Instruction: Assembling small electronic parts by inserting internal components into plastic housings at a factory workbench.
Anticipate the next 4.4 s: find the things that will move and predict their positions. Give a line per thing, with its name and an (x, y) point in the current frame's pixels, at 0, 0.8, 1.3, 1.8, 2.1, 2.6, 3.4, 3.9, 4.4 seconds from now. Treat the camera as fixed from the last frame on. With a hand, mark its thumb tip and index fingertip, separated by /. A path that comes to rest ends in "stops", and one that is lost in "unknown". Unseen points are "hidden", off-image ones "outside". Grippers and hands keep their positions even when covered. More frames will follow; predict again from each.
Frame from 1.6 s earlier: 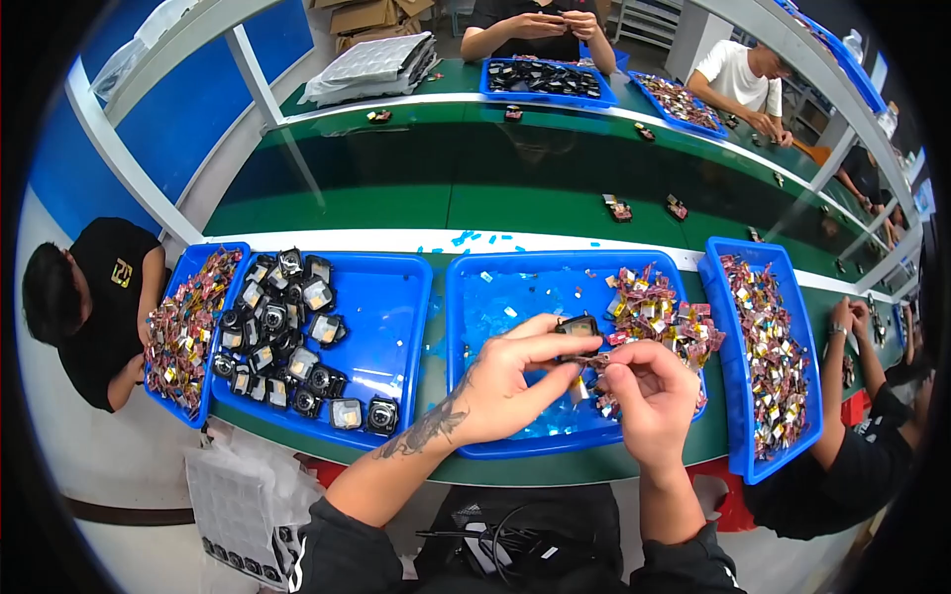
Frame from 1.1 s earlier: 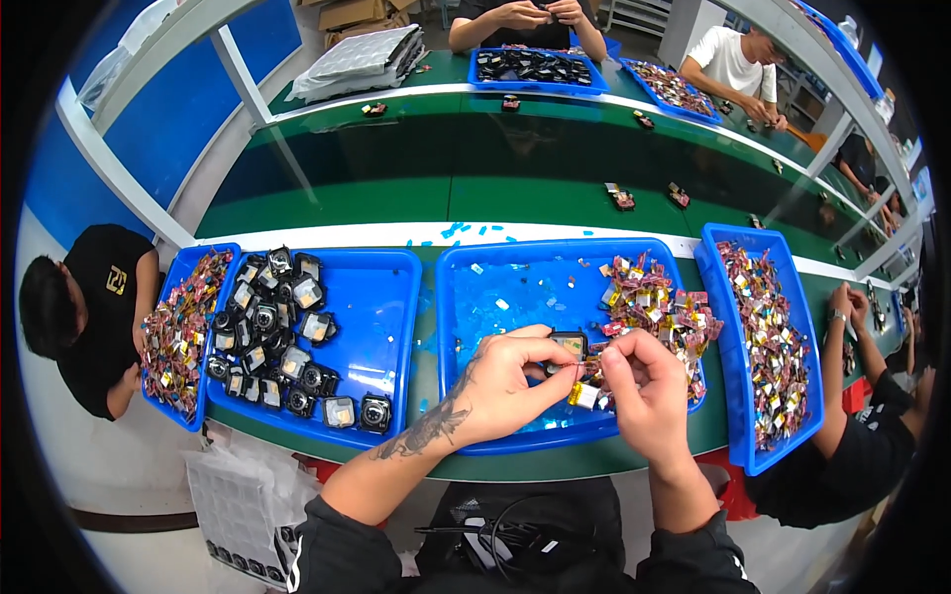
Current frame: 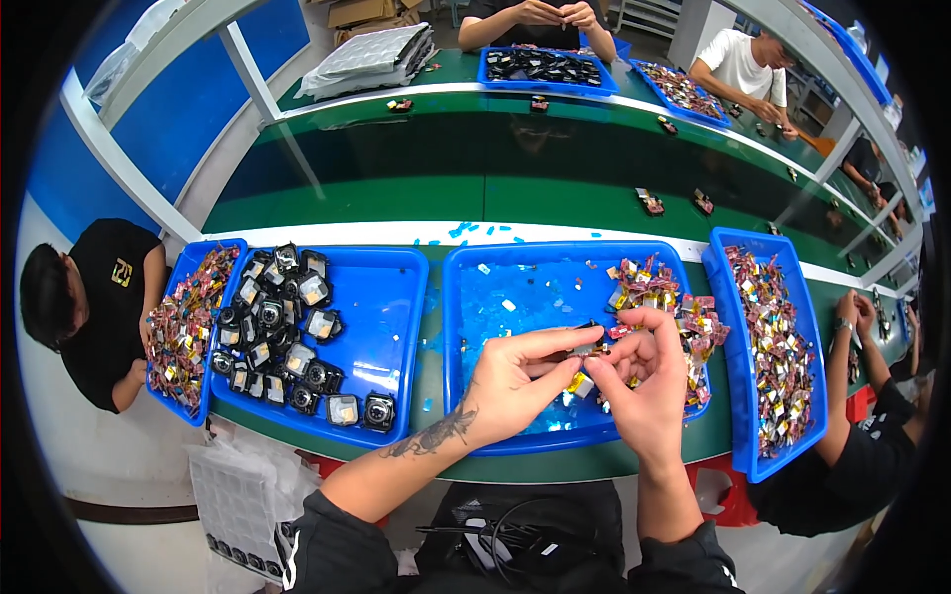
black plastic housing: (588, 336) (544, 188) (570, 192) stops
pink circuit board with battery: (593, 361) (552, 203) (580, 201) stops
black plastic housing: (379, 410) (379, 410) (379, 410) (369, 371) (445, 369) (538, 304) (538, 332) (545, 335) (552, 343)
pink circuit board with battery: hidden hidden hidden hidden hidden (618, 313) (585, 362) (595, 356) (582, 367)
left hand: (577, 366)/(593, 329) outside unknown
right hand: (591, 363)/(621, 319) (553, 202)/(563, 179) (440, 284)/(440, 266) (384, 398)/(379, 381) (492, 373)/(497, 338) (620, 327)/(627, 316) (610, 323)/(612, 321) (606, 335)/(600, 335) (606, 342)/(602, 343)

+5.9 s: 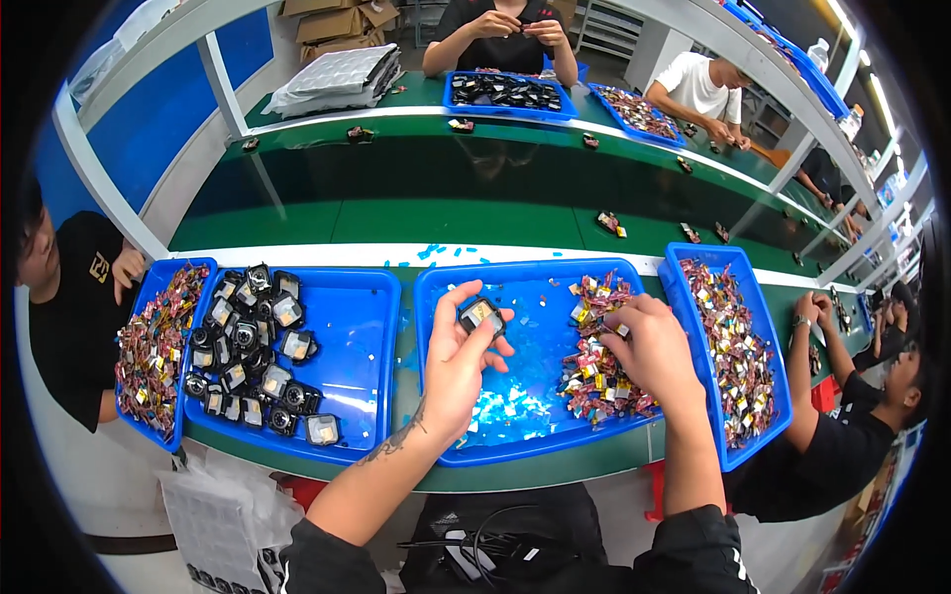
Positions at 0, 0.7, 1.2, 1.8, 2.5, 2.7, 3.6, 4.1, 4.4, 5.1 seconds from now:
black plastic housing: (480, 318) (522, 348) (516, 344) (510, 340) (521, 348) (519, 344) (529, 345) (526, 336) (544, 337) (551, 345)
pink circuit board with battery: hidden (580, 363) (563, 374) (546, 375) (565, 379) (561, 381) (553, 387) (532, 370) (542, 352) (548, 362)
left hand: (490, 318)/(486, 287) (558, 393)/(558, 373) (552, 385)/(552, 366) (540, 370)/(542, 359) (551, 390)/(553, 375) (552, 386)/(548, 376) (540, 362)/(554, 349) (522, 346)/(533, 314) (535, 360)/(548, 325) unknown
right hand: (617, 334)/(621, 325) (588, 352)/(584, 333) (560, 381)/(569, 337) (548, 385)/(539, 374) (568, 372)/(575, 362) (564, 369)/(571, 364) (568, 373)/(570, 358) (545, 357)/(546, 347) (553, 358)/(554, 346) (556, 364)/(560, 356)

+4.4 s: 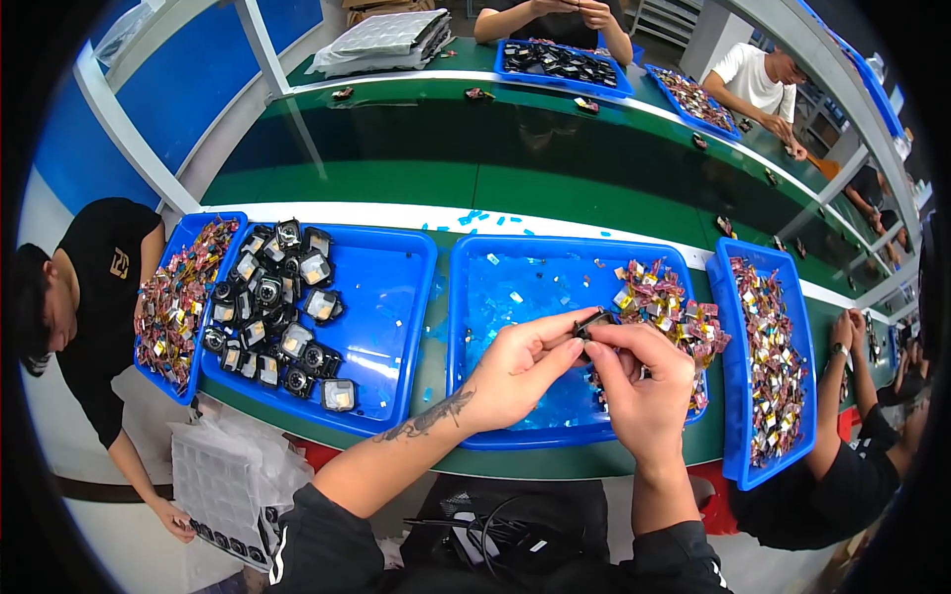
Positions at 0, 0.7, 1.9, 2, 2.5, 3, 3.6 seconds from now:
black plastic housing: (588, 324) (599, 332) (593, 336) (593, 336) (594, 346) (593, 355) (590, 342)
pink circuit board with battery: (585, 340) (596, 351) (606, 366) (603, 368) (598, 381) stops
right hand: (596, 347)/(599, 335) (598, 354)/(604, 347) (611, 375)/(613, 354) (608, 376)/(608, 356) (614, 376)/(618, 369) (624, 375)/(634, 357) (606, 373)/(628, 347)

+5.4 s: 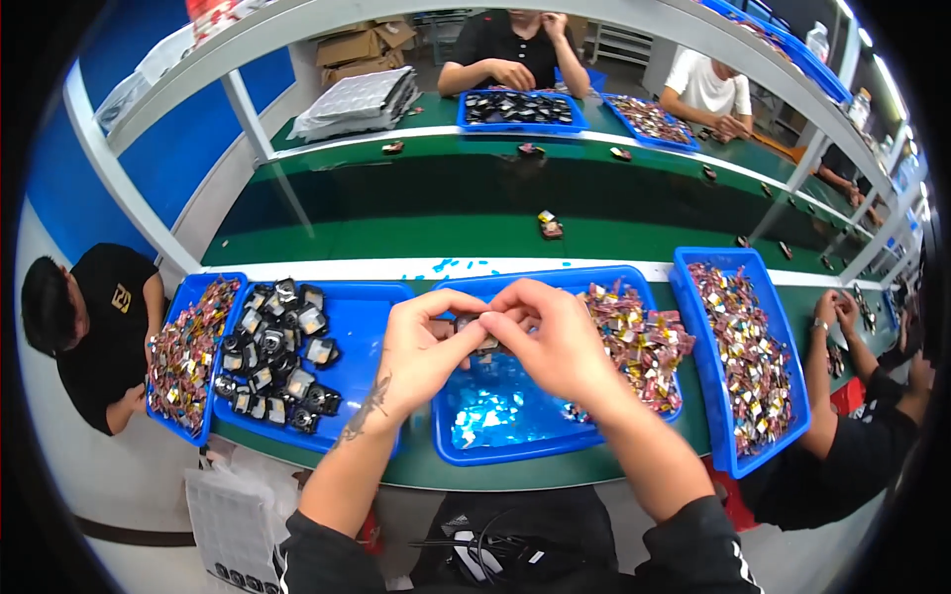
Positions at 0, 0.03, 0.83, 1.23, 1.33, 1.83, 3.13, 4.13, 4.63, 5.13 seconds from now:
black plastic housing: (475, 330) (489, 329) (504, 333) (528, 331) (527, 336) (545, 362) (517, 339) (538, 341) (552, 343) (554, 348)
pink circuit board with battery: hidden hidden (603, 310) (569, 373) (563, 380) (575, 384) (546, 362) (537, 357) (549, 368) (552, 373)
left hand: (478, 326)/(478, 306) (495, 324)/(496, 305) (513, 326)/(511, 313) (568, 392)/(568, 353) (568, 390)/(565, 364) (565, 398)/(564, 383) (549, 360)/(553, 356) (542, 370)/(546, 321) (547, 372)/(557, 329) (544, 368)/(554, 330)
right hand: (495, 309)/(498, 308) (505, 314)/(509, 314) (613, 305)/(623, 304) (590, 367)/(593, 351) (580, 373)/(585, 362) (580, 362)/(581, 369) (575, 352)/(568, 343) (552, 359)/(557, 346) (560, 357)/(562, 352) (556, 363)/(580, 354)

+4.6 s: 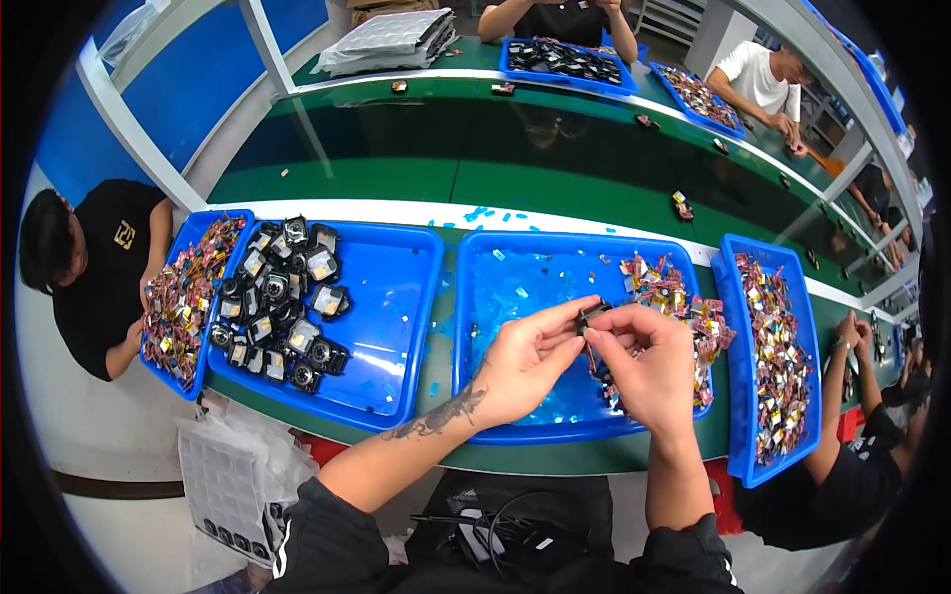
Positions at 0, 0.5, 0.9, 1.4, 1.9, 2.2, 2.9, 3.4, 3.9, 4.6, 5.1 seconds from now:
black plastic housing: (594, 316) (615, 322) (621, 311) (611, 342) (613, 351) (608, 338) (570, 182) (611, 186) stops
pink circuit board with battery: (590, 345) (611, 351) (620, 349) (624, 362) (620, 365) (611, 365) (556, 192) (599, 186) stops
black plastic housing: hidden hidden hidden hidden hidden hidden hidden hidden (555, 278) (566, 314) (565, 312)
pink circuit board with battery: hidden hidden hidden hidden hidden hidden hidden hidden (655, 292) (615, 367) (616, 363)
left hand: (581, 346)/(594, 300) (578, 342)/(591, 300) (577, 347)/(604, 314) (587, 367)/(608, 346) (595, 370)/(604, 359) (590, 366)/(605, 335) (426, 336)/(429, 291) (333, 348)/(328, 298) (566, 287)/(577, 246) (596, 372)/(608, 352) (593, 376)/(599, 359)
right hand: (596, 332)/(599, 326) (592, 338)/(619, 331) (609, 361)/(616, 341) (620, 365)/(622, 353) (627, 360)/(628, 348) (610, 360)/(636, 329) (592, 198)/(601, 174) (618, 167)/(625, 164) (664, 290)/(664, 284) (613, 348)/(611, 330) (629, 343)/(617, 336)

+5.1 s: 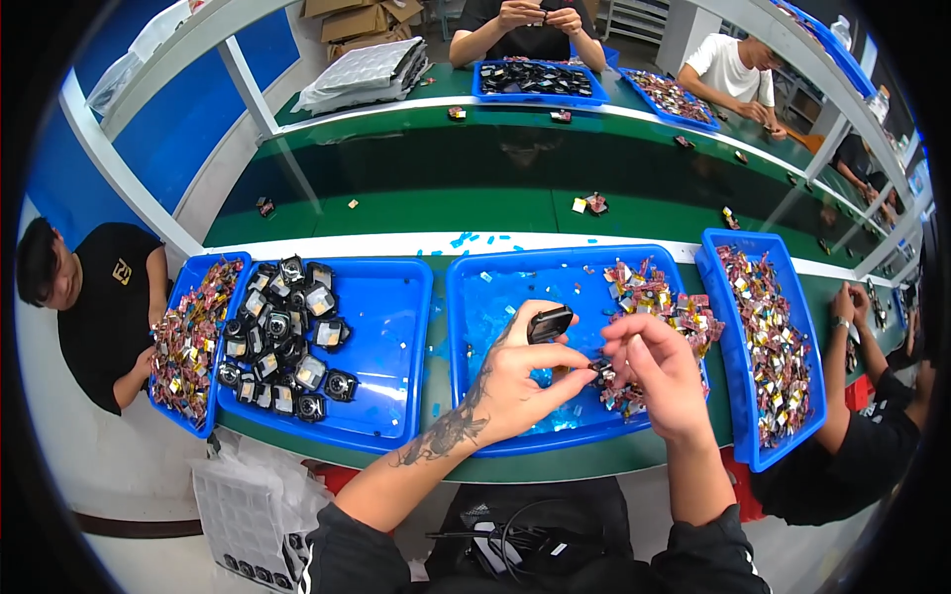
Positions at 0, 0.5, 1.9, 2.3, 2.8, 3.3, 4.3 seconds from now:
black plastic housing: (550, 324) (538, 320) (560, 316) (591, 336) stops
left hand: (583, 381)/(586, 365) (578, 371)/(576, 355) (556, 334)/(553, 290) (574, 363)/(585, 322) (574, 364)/(587, 323) (574, 365)/(591, 331) (571, 372)/(600, 347)
right hand: (613, 346)/(602, 341) (592, 340)/(594, 337) (606, 357)/(601, 340) (596, 358)/(600, 349) (591, 356)/(597, 351) (596, 359)/(618, 358) (611, 378)/(613, 366)

